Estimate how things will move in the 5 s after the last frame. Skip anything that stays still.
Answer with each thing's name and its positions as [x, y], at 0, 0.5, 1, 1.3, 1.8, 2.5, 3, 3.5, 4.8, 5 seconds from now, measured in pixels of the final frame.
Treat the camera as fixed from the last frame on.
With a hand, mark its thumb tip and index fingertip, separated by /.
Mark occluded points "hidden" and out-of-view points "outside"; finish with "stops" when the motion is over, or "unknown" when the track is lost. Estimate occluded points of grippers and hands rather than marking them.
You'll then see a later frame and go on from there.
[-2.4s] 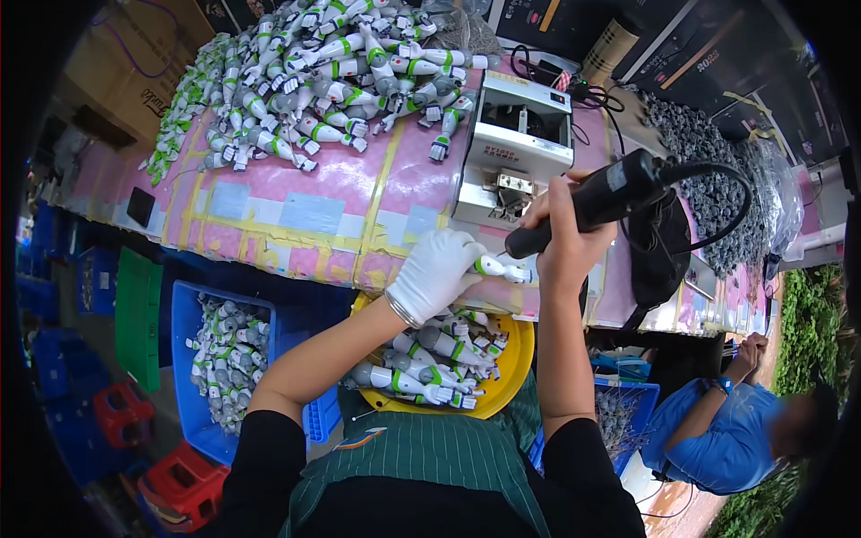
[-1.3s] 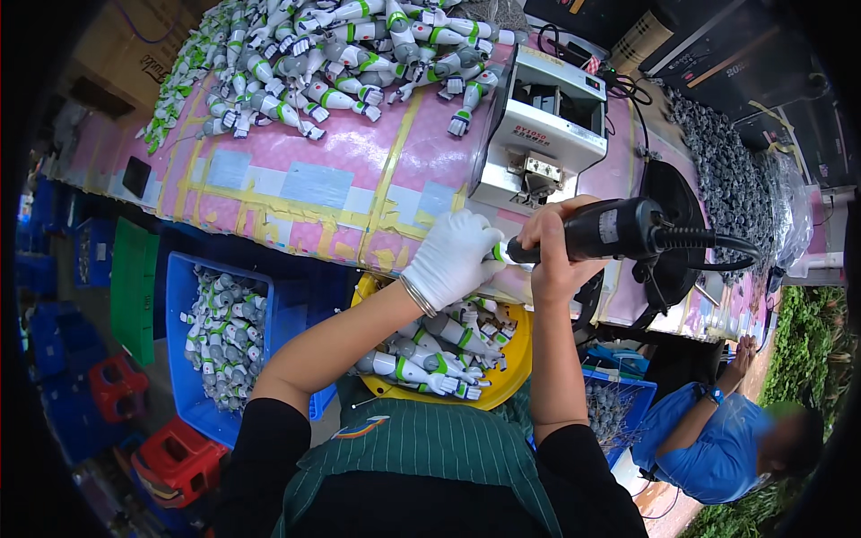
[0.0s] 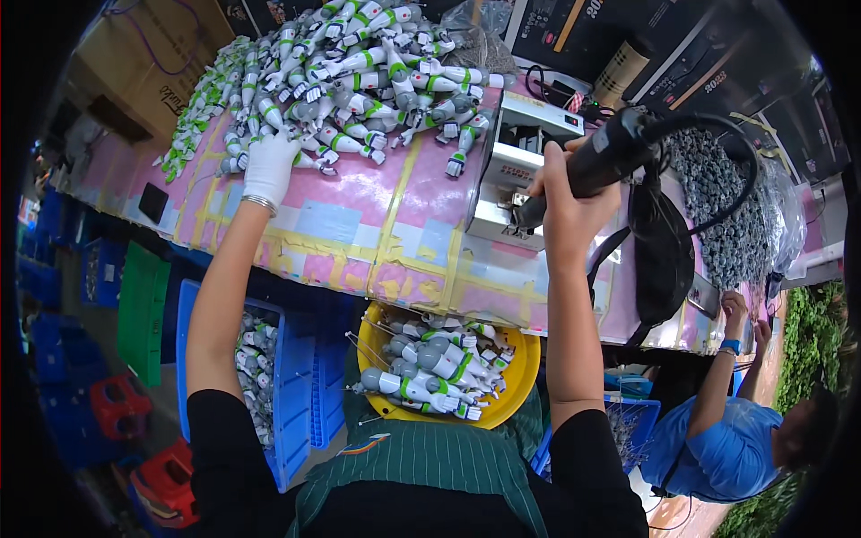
black electric screwdriver: [595, 161] [604, 207] [582, 234] [570, 244] [565, 258] [573, 251] [629, 231] [620, 183] [592, 232] [582, 250]
white and green toy arm: [301, 159] [474, 285] [496, 291] [490, 293] [486, 290] [478, 315] hidden hidden hidden hidden
left hand: [289, 153]/[291, 151] [453, 295]/[461, 273] [481, 303]/[482, 285] [484, 307]/[481, 291] [488, 307]/[482, 290] [483, 322]/[478, 308] [283, 198]/[287, 179] [279, 191]/[287, 163] [484, 292]/[498, 269] [488, 292]/[499, 269]
right hand: [551, 148]/[568, 146] [565, 190]/[580, 184] [541, 220]/[556, 207] [524, 234]/[541, 222] [519, 248]/[534, 240] [532, 240]/[546, 228] [598, 208]/[607, 192] [584, 157]/[594, 149] [551, 219]/[567, 207] [540, 237]/[556, 227]

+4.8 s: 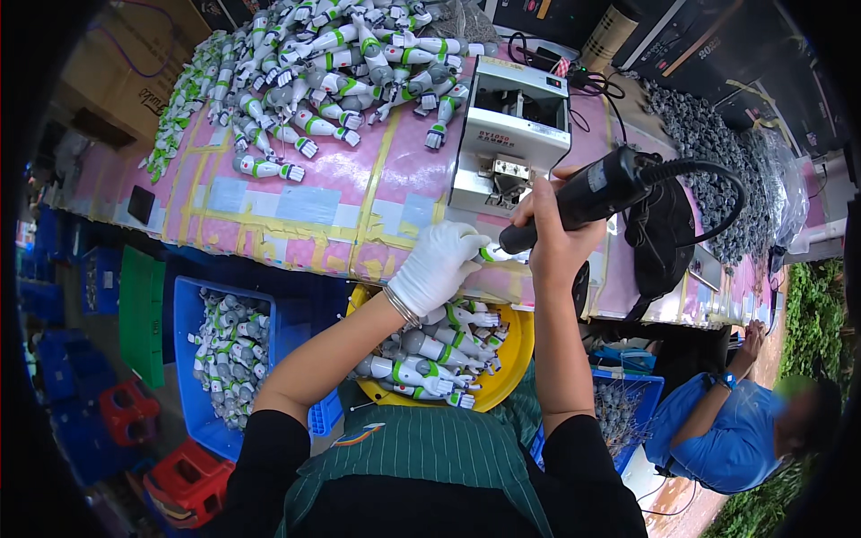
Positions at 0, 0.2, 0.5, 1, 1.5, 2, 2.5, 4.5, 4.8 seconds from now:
black electric screwdriver: [581, 198] [571, 217] [570, 220] [573, 219] [594, 211] [596, 135] [589, 158] [568, 209] [586, 199]
white and green toy arm: [492, 253] [490, 252] [490, 254] [491, 254] [487, 304] hidden hidden hidden hidden
white and green toy arm: [265, 168] [265, 168] [265, 168] [265, 168] [265, 168] [268, 169] [439, 246] [482, 247] [486, 285]
left hand: [472, 267]/[485, 242] [476, 267]/[487, 242] [478, 268]/[487, 244] [479, 267]/[491, 243] [469, 312]/[475, 300] [248, 172]/[255, 150] [416, 266]/[429, 236] [484, 258]/[479, 240] [485, 287]/[475, 272]
right hand: [536, 185]/[553, 172] [524, 205]/[541, 193] [519, 210]/[537, 194] [528, 198]/[539, 197] [553, 191]/[568, 173] [548, 110]/[563, 109] [547, 137]/[560, 130] [526, 188]/[537, 188] [545, 180]/[557, 168]

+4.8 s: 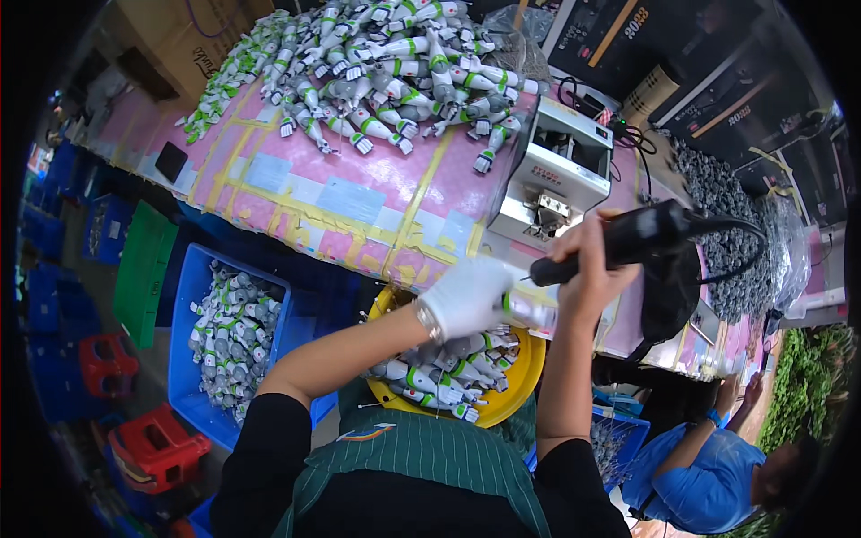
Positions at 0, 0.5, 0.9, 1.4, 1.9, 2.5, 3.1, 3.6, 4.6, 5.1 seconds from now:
black electric screwdriver: [619, 241] [656, 199] [624, 173] [627, 215] [609, 235] [600, 254] [597, 252] [629, 236] [624, 174] [624, 240]
white and green toy arm: [311, 129] [309, 137] [309, 142] [491, 277] [517, 279] [516, 277] [514, 278] [473, 371] hidden hidden
white and green toy arm: [346, 130] [346, 130] [346, 130] [346, 130] [346, 130] [346, 130] [346, 130] [346, 130] [416, 208] [524, 287]
left hand: [508, 308]/[501, 293] [324, 143]/[325, 136] [299, 132]/[303, 125] [468, 286]/[474, 268] [498, 292]/[509, 270] [503, 293]/[510, 272] [500, 295]/[508, 271] [460, 391]/[473, 372] [397, 209]/[404, 194] [507, 295]/[520, 276]
right hand: [587, 218]/[598, 210] [635, 169]/[640, 165] [583, 154]/[597, 156] [594, 194]/[606, 188] [572, 215]/[588, 208] [562, 238]/[577, 228] [560, 230]/[574, 232] [602, 212]/[613, 201] [576, 156]/[594, 153] [591, 219]/[603, 215]

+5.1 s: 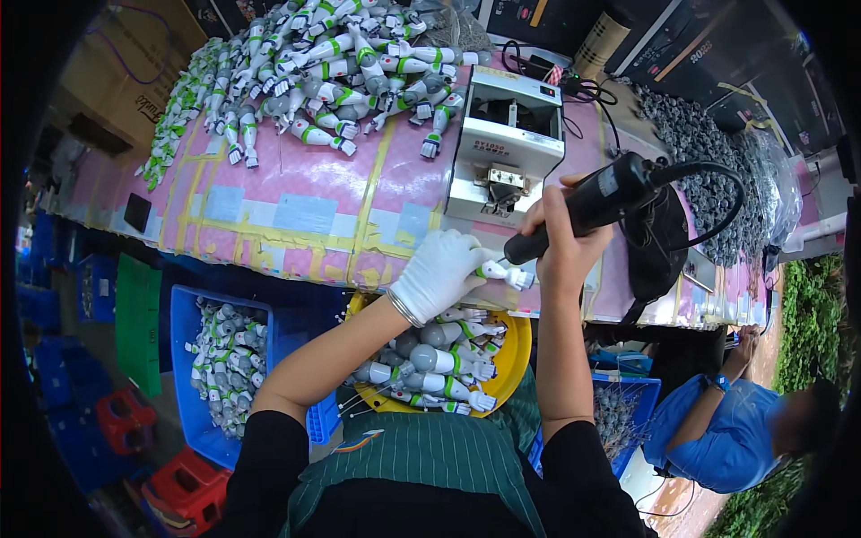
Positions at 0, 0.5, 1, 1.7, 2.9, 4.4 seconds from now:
black electric screwdriver: [589, 204] [579, 216] [568, 222] [566, 225] [577, 134] [562, 230]
white and green toy arm: [321, 137] [321, 137] [321, 137] [321, 137] [354, 184] [479, 259]
left hand: [481, 280]/[490, 258] [482, 279]/[479, 261] [483, 276]/[476, 262] [480, 273]/[477, 258] [330, 188]/[341, 172] [477, 271]/[478, 253]
right hand: [547, 189]/[561, 181] [533, 201]/[549, 189] [520, 212]/[535, 201] [526, 205]/[535, 205] [525, 121]/[543, 118] [516, 216]/[531, 208]

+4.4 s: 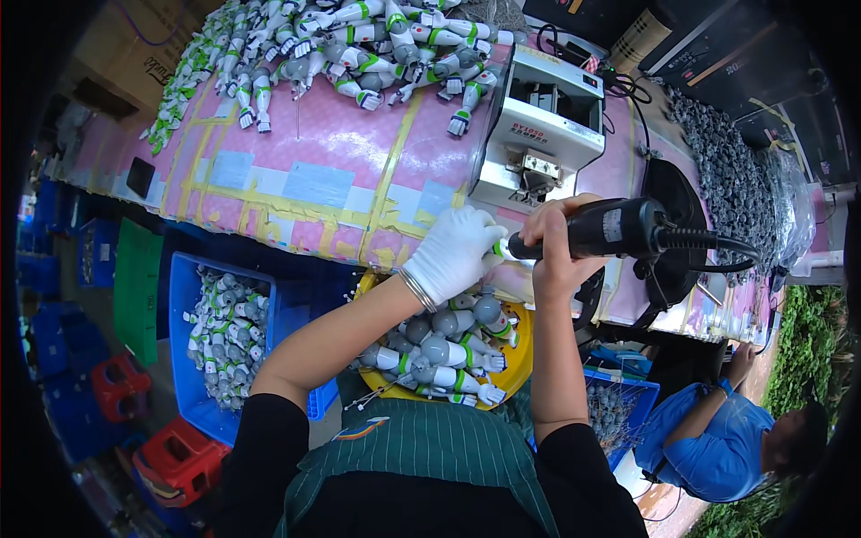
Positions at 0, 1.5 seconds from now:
black electric screwdriver: [595, 229] [668, 215]
left hand: [495, 259]/[498, 239] [310, 110]/[305, 101]
right hand: [549, 208]/[564, 201] [644, 182]/[653, 168]

